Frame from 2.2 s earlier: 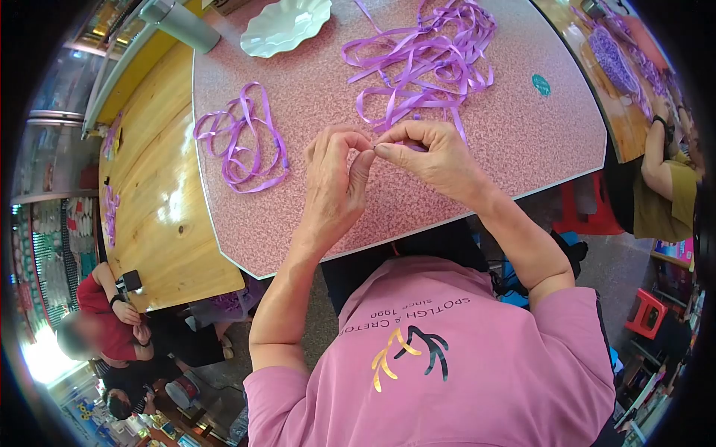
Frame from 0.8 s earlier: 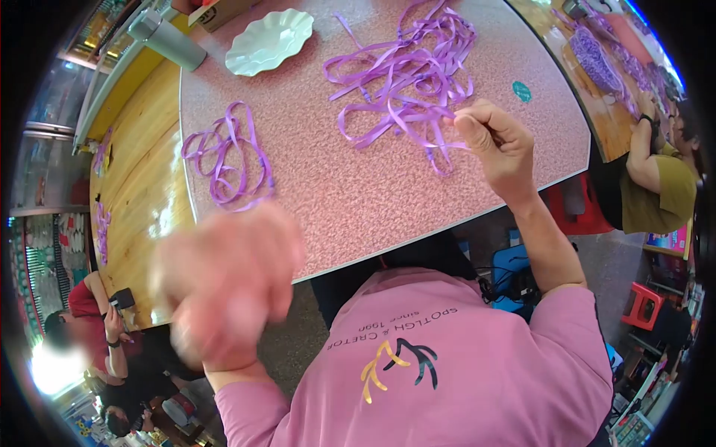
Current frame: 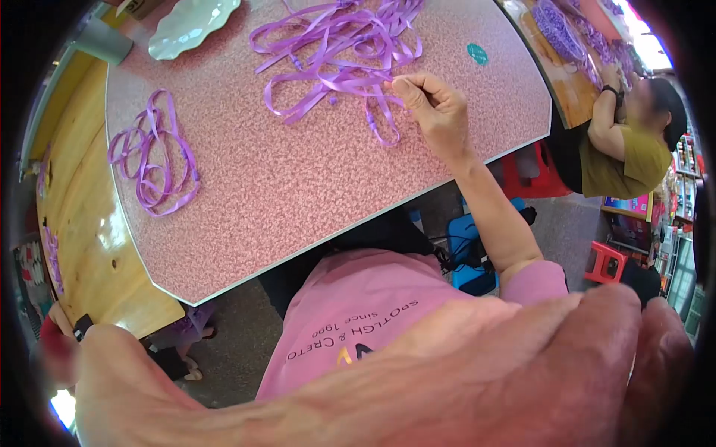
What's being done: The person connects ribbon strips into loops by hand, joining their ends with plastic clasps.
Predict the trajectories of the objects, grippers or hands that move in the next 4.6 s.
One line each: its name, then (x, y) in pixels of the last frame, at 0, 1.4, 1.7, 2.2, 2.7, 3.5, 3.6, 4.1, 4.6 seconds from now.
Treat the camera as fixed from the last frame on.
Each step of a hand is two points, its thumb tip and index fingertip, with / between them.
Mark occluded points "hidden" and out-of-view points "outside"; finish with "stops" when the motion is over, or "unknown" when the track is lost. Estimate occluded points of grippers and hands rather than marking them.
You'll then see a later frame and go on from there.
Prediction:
purple ribbon strip with clasps: (383, 97) (395, 84) (505, 96) (453, 43) (405, 85) (368, 110) (366, 110) stops
left hand: outside/(421, 302) (489, 409)/(579, 195) (421, 121)/(437, 63) (294, 19)/(300, 23) (179, 138)/(186, 142) (240, 232)/(249, 241) (237, 236)/(246, 242) (254, 232)/(265, 239) (272, 217)/(281, 234)
right hand: (396, 86)/(389, 83) (418, 78)/(407, 75) (591, 71)/(585, 61) (600, 104)/(595, 94) (539, 64)/(538, 58) (264, 234)/(254, 220) (264, 236)/(253, 228) (275, 238)/(266, 229) (290, 224)/(282, 212)

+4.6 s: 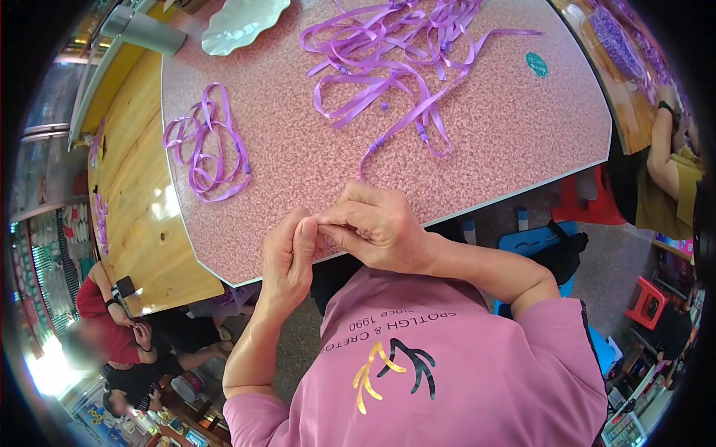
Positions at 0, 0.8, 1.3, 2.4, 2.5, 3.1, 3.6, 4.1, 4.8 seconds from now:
purple ribbon strip with clasps: (409, 117) (403, 113) (402, 113) (379, 138) (378, 140) (412, 141) (414, 139) (406, 136) (404, 133)
left hand: (312, 221)/(321, 236) (312, 207)/(317, 219) (313, 208)/(317, 220) (308, 217)/(319, 220) (309, 219)/(314, 218) (303, 203)/(290, 199) (307, 197)/(295, 187) (271, 178)/(288, 172) (298, 177)/(292, 172)
right hand: (329, 229)/(321, 218) (331, 220)/(323, 206) (329, 218)/(321, 203) (336, 213)/(319, 206) (334, 219)/(320, 207) (317, 186)/(318, 185) (315, 171)/(314, 177) (317, 188)/(303, 181) (308, 172)/(309, 171)

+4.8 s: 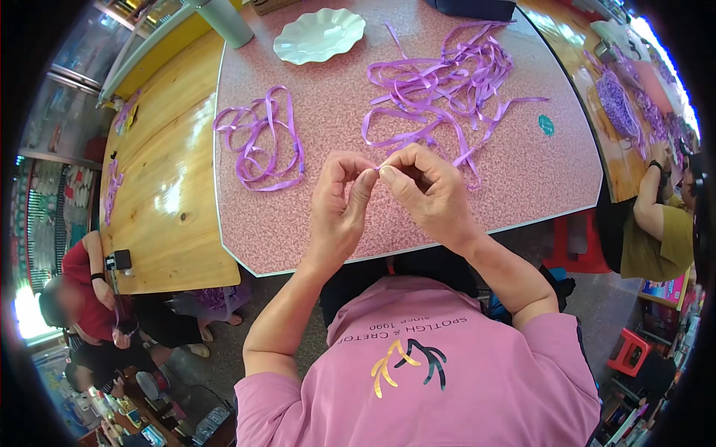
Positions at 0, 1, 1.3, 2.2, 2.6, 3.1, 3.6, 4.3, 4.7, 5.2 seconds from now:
purple ribbon strip with clasps: (461, 159) (451, 156) (452, 157) (455, 157) (455, 152) (444, 147) (447, 152) (441, 156) (413, 184) (433, 210)
left hand: (376, 175)/(370, 171) (370, 165)/(360, 164) (366, 164)/(360, 153) (371, 179)/(361, 170) (370, 182)/(365, 174) (370, 183)/(368, 179) (376, 199)/(370, 193) (332, 232)/(325, 236) (337, 211)/(314, 215) (424, 217)/(417, 210)
right hand: (388, 172)/(387, 172) (387, 153)/(377, 161) (387, 155)/(378, 158) (383, 176)/(377, 171) (383, 180)/(377, 176) (392, 179)/(386, 180) (390, 194)/(391, 195) (389, 227)/(389, 222) (433, 180)/(428, 167) (443, 216)/(440, 201)

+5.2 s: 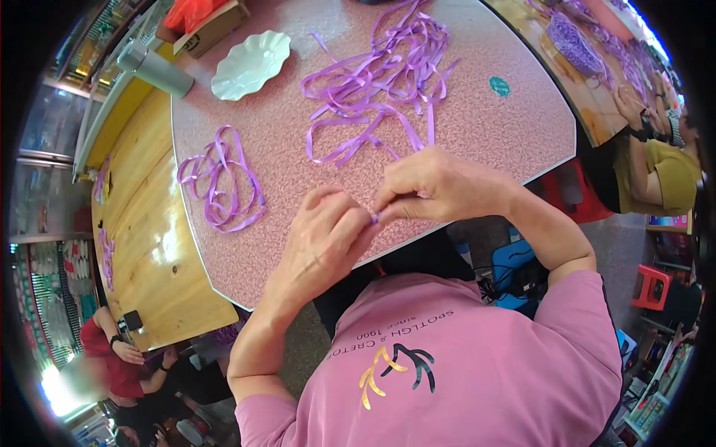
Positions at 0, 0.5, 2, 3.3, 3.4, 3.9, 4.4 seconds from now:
purple ribbon strip with clasps: (380, 216) (385, 167) (392, 123) (352, 136) (351, 139) (313, 159) (309, 167)
left hand: (375, 224)/(363, 220) (213, 243)/(225, 253) (418, 100)/(451, 91) (177, 191)/(191, 158) (177, 191)/(190, 160) (291, 167)/(310, 151) (320, 182)/(315, 167)
right hand: (391, 219)/(384, 205) (499, 138)/(498, 134) (493, 120)/(476, 120) (574, 114)/(574, 109) (577, 111)/(572, 108) (353, 155)/(340, 136) (302, 173)/(301, 167)

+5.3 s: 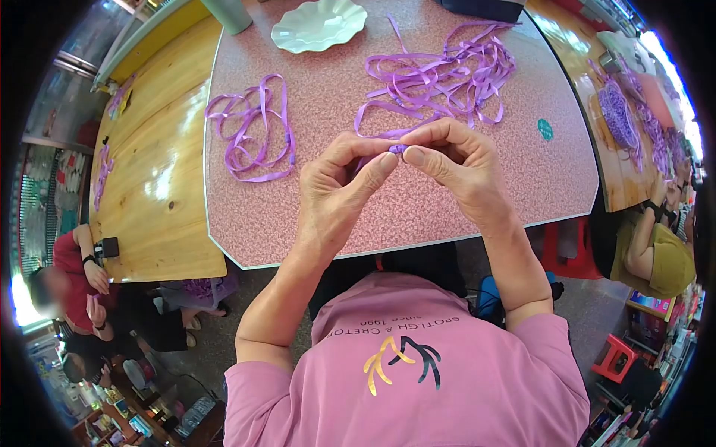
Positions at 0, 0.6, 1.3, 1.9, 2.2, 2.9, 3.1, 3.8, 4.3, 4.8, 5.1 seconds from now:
purple ribbon strip with clasps: (398, 150) (410, 154) (413, 156) (408, 163) (399, 146) (410, 171) (417, 172) (418, 159) (412, 163) (416, 167) (429, 164)
left hand: (394, 161)/(394, 149) (395, 161)/(398, 152) (391, 163)/(395, 156) (397, 169)/(396, 169) (390, 151)/(389, 151) (404, 178)/(401, 175) (411, 177)/(407, 175) (402, 153)/(399, 158) (395, 152)/(398, 166) (405, 158)/(407, 171) (416, 153)/(432, 167)
right hand: (412, 153)/(407, 143) (414, 162)/(411, 151) (414, 164)/(414, 152) (415, 170)/(409, 159) (406, 156)/(402, 144) (416, 182)/(418, 166) (425, 175)/(429, 165) (417, 169)/(423, 155) (420, 171)/(424, 155) (423, 178)/(428, 162) (434, 171)/(437, 157)

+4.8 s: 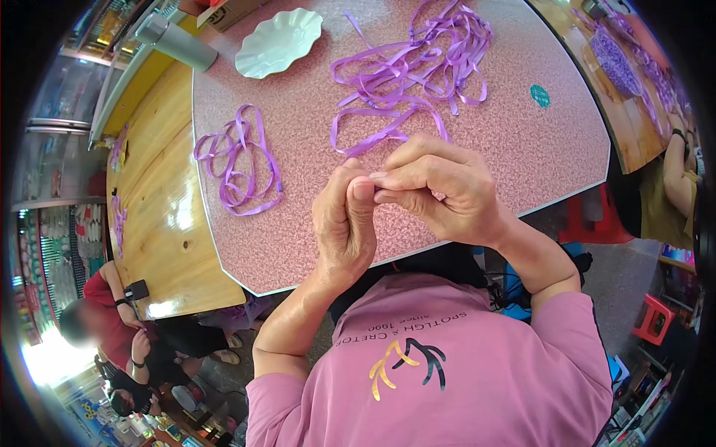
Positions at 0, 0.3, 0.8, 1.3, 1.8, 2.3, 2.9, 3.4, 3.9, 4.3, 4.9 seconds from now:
purple ribbon strip with clasps: (376, 188) (386, 184) (382, 166) (380, 144) (380, 152) (372, 173) (376, 179) (369, 193) (201, 124) (235, 163) (235, 163)
purple ribbon strip with clasps: (375, 139) (375, 139) (375, 139) (375, 139) (375, 139) (375, 139) (375, 139) (375, 139) (382, 130) (390, 128) (390, 130)
left hand: (362, 181)/(375, 189) (367, 177)/(396, 182) (352, 161)/(375, 179) (355, 130)/(384, 154) (358, 146)/(378, 163) (351, 173)/(362, 177) (363, 190)/(361, 183) (361, 193)/(370, 197) (158, 135)/(158, 127) (370, 166)/(369, 151) (435, 183)/(437, 196)
right hand: (383, 200)/(382, 183) (393, 191)/(391, 176) (383, 176)/(379, 156) (385, 153)/(394, 139) (391, 159)/(379, 145) (385, 181)/(374, 163) (382, 186)/(375, 170) (378, 208)/(371, 191) (449, 127)/(454, 119) (464, 114)/(465, 117) (442, 165)/(436, 134)

